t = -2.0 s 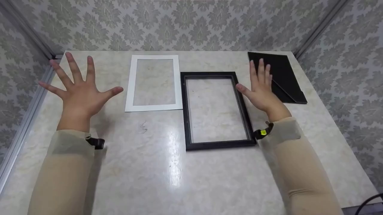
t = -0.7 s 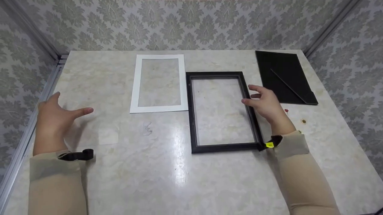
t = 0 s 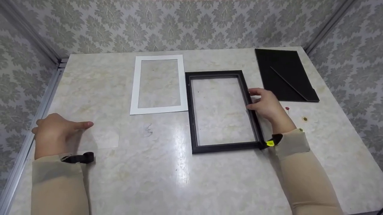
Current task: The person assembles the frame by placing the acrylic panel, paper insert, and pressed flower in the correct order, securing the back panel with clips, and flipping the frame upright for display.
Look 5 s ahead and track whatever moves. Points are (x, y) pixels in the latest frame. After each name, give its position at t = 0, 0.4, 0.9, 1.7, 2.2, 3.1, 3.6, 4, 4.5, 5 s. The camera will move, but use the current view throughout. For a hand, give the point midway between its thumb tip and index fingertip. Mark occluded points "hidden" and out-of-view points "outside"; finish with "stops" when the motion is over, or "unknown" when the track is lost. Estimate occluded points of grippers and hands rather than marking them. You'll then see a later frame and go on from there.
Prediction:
clear acrylic panel: (93, 115) (93, 115) (92, 107) (127, 83) (177, 77) (219, 105) (220, 107) stops
left hand: (72, 122) (67, 120) (55, 100) (97, 75) (140, 67) (185, 95) (191, 99) (193, 101) (192, 104) (190, 108)

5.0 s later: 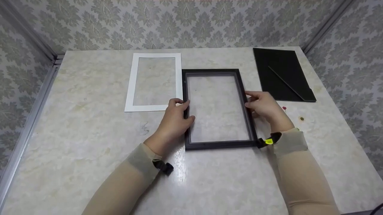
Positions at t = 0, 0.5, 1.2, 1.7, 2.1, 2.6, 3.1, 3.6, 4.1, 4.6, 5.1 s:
clear acrylic panel: (217, 107) (216, 106) (216, 106) (216, 106) (216, 106) (216, 106) (215, 103) (212, 98) stops
white paper mat insert: (155, 81) (155, 81) (155, 81) (155, 81) (155, 81) (151, 80) (144, 71) (172, 67) (197, 78) (207, 87) (208, 92)
black picture frame: (217, 107) (217, 107) (217, 107) (217, 107) (217, 107) (217, 107) (215, 103) (212, 98) stops
left hand: (187, 107) (188, 108) (183, 102) (138, 93) (132, 103) (126, 101) (115, 84) (142, 86) (169, 97) (181, 104) (183, 105)

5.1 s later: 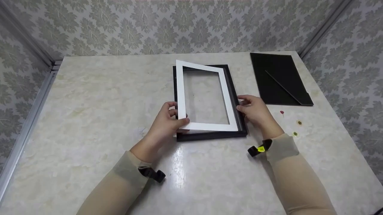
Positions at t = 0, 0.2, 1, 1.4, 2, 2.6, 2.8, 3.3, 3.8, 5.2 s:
orange-centered pressed flower: (299, 122) (299, 122) (299, 122) (299, 122) (299, 122) (299, 122) (299, 122) (299, 122) (299, 122) (282, 106)
right hand: (233, 101) (233, 101) (233, 101) (233, 101) (233, 101) (275, 89) (294, 93) (296, 110) (294, 119) (280, 104)

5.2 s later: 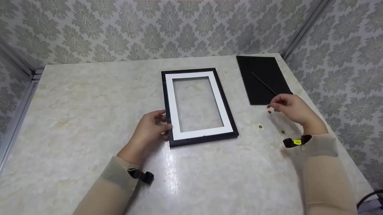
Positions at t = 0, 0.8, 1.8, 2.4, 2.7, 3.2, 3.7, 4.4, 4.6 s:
orange-centered pressed flower: (269, 106) (215, 89) (200, 88) stops
right hand: (267, 104) (214, 87) (199, 82) (217, 80) (241, 79) (269, 91) (269, 114) stops

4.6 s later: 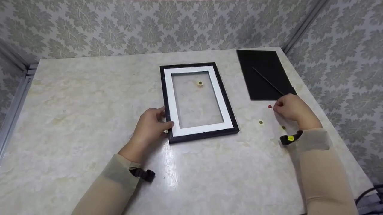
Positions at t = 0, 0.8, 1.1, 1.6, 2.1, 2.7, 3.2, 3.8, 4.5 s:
red pressed flower: (270, 106) (236, 90) (220, 85) (194, 81) (185, 86) stops
right hand: (271, 109) (236, 94) (221, 88) (196, 84) (187, 89) (189, 86) (212, 82) (262, 85) (281, 118)

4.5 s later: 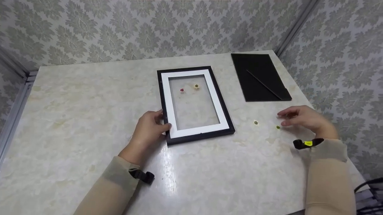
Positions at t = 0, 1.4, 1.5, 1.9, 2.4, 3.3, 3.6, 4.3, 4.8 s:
yellow-green pressed flower: (278, 127) (275, 120) (275, 121) (275, 121) (275, 121) (275, 120) (275, 120) (259, 105) (225, 102)
right hand: (276, 118) (272, 119) (273, 118) (273, 118) (273, 119) (273, 119) (273, 119) (258, 104) (225, 100)

